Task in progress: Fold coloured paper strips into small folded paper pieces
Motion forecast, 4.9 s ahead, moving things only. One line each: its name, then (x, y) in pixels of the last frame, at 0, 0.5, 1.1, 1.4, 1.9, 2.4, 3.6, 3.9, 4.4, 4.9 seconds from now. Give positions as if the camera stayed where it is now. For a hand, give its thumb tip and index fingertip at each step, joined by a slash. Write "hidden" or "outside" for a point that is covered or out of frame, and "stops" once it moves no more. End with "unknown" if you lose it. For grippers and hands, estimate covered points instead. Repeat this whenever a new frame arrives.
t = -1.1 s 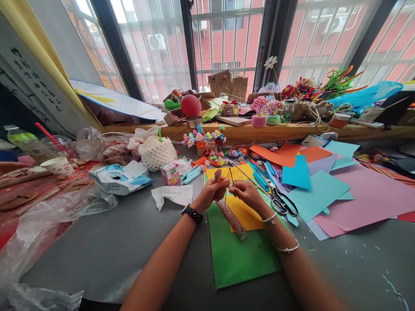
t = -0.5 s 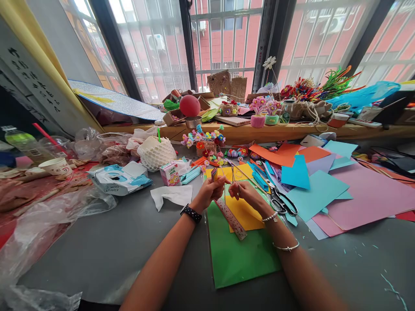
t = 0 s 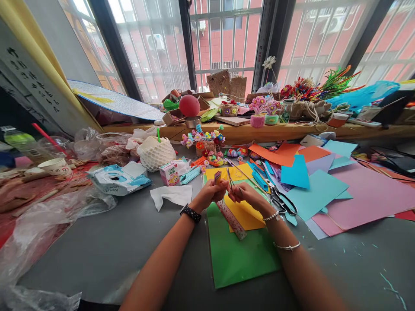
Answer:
right hand: (233, 187)/(236, 203) (230, 186)/(238, 199) (231, 188)/(237, 201) (228, 189)/(238, 199) (229, 190)/(238, 200) (231, 186)/(240, 198) (229, 185)/(240, 196) (232, 184)/(237, 198) stops

